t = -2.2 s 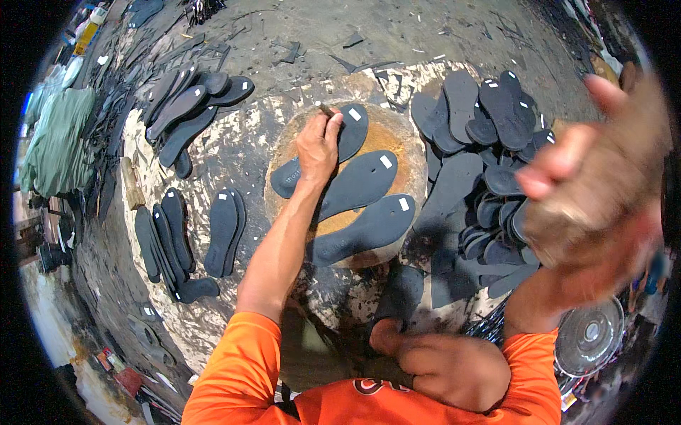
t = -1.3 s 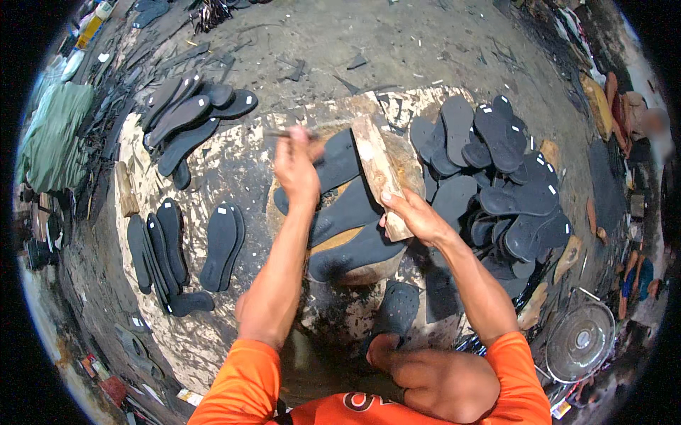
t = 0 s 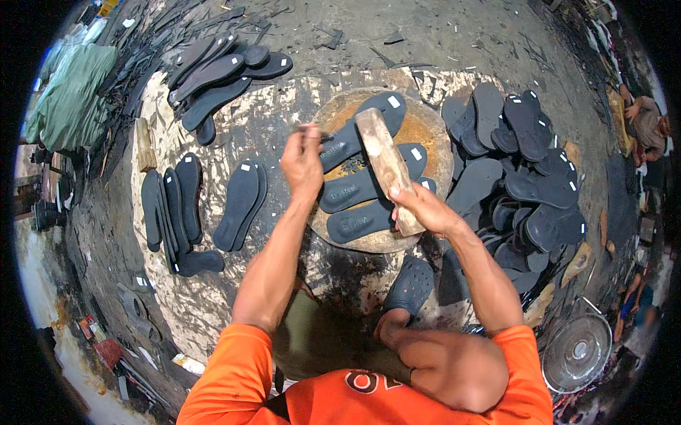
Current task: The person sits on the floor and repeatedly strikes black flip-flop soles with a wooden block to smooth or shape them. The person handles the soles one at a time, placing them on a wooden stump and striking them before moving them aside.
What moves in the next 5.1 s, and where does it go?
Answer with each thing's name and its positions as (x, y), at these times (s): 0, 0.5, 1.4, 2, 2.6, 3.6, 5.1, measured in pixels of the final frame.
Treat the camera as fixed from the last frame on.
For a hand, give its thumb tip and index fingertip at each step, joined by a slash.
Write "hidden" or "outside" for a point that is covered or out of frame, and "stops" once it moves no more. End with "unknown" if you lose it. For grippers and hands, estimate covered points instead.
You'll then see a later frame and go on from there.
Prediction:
wooden block: (388, 170) (414, 151) (404, 183) (375, 208) (392, 211) (395, 216) (392, 226)
small metal hole punch: (315, 133) (323, 138) (318, 160) (323, 168) (328, 176) (305, 212) hidden
left hand: (316, 130)/(316, 126) (333, 145)/(330, 142) (330, 163)/(333, 165) (347, 186)/(345, 177) (340, 182)/(339, 180) (308, 204)/(307, 200) (366, 205)/(363, 196)
right hand: (389, 186)/(385, 195) (424, 176)/(410, 189) (410, 201)/(397, 209) (386, 236)/(392, 225) (396, 232)/(389, 234) (397, 233)/(392, 227) (407, 261)/(415, 231)

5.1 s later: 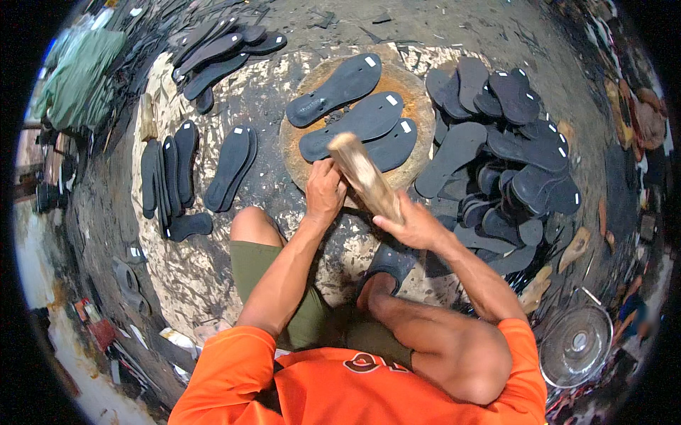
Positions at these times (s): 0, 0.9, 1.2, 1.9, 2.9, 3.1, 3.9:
wooden block: (367, 181) (397, 159) (378, 192) (432, 153) (427, 126) (434, 130) (428, 134)
small metal hole punch: hidden (327, 172) hidden hidden (393, 172) (403, 175) (392, 175)
black flip-flop sole: (354, 124) (354, 124) (354, 124) (366, 113) hidden hidden hidden
black flip-flop sole: (381, 154) (381, 154) (381, 154) (372, 145) (217, 180) (231, 170) hidden
stack of black flip-flop soles: (231, 169) (231, 169) (231, 169) (231, 169) (231, 169) (237, 174) (190, 163)
left hand: (345, 166)/(342, 157) (341, 179)/(339, 173) (351, 186)/(349, 177) (344, 179)/(345, 149) (268, 159)/(224, 125) (234, 199)/(215, 171) (253, 154)/(234, 115)
right hand: (382, 214)/(392, 189) (412, 212)/(408, 198) (392, 230)/(399, 215) (410, 183)/(418, 168) (411, 152)/(416, 142) (422, 154)/(425, 145) (415, 153)/(414, 149)

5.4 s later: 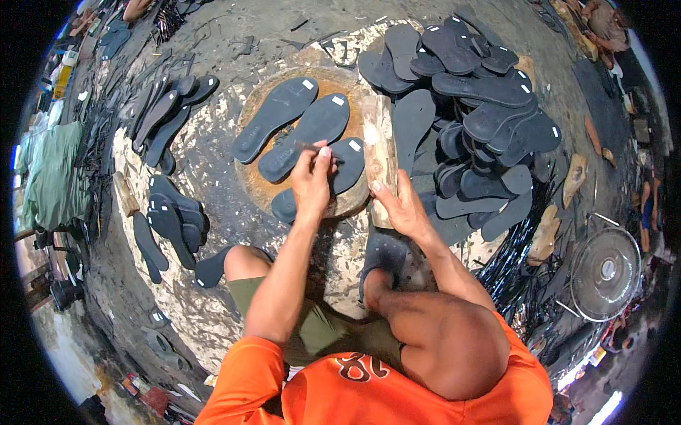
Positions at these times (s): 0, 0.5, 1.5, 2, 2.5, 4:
wooden block: (380, 157) (380, 159) (381, 173) (528, 113) (368, 135) (315, 117)
small metal hole punch: (310, 148) (320, 137) (306, 95) (322, 97) (267, 86) (231, 130)
left hand: (328, 148)/(331, 148) (335, 142)/(333, 144) (316, 98)/(316, 101) (331, 107)/(328, 102) (273, 80)/(281, 91) (230, 123)/(242, 127)
right hand: (377, 183)/(383, 176) (382, 180)/(379, 180) (388, 192)/(380, 198) (475, 87)/(420, 66) (373, 152)/(367, 161) (318, 133)/(323, 134)

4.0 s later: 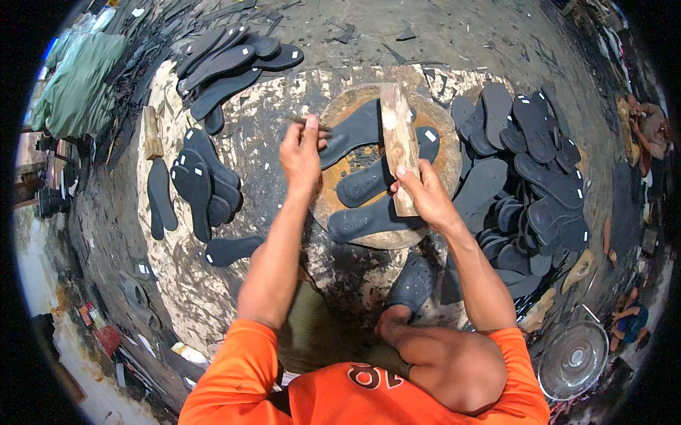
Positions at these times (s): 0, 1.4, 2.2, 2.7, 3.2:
wooden block: (400, 149) (505, 130) (414, 174) (606, 290) (400, 208)
small metal hole punch: (306, 124) (321, 136) (331, 156) (344, 157) (300, 153)
left hand: (311, 118)/(319, 125) (333, 143)/(330, 140) (342, 159)/(343, 161) (357, 166)/(351, 165) (310, 153)/(313, 152)
right hand: (400, 168)/(399, 167) (505, 139)/(469, 141) (423, 193)/(406, 205) (610, 291)/(573, 175) (406, 225)/(397, 225)

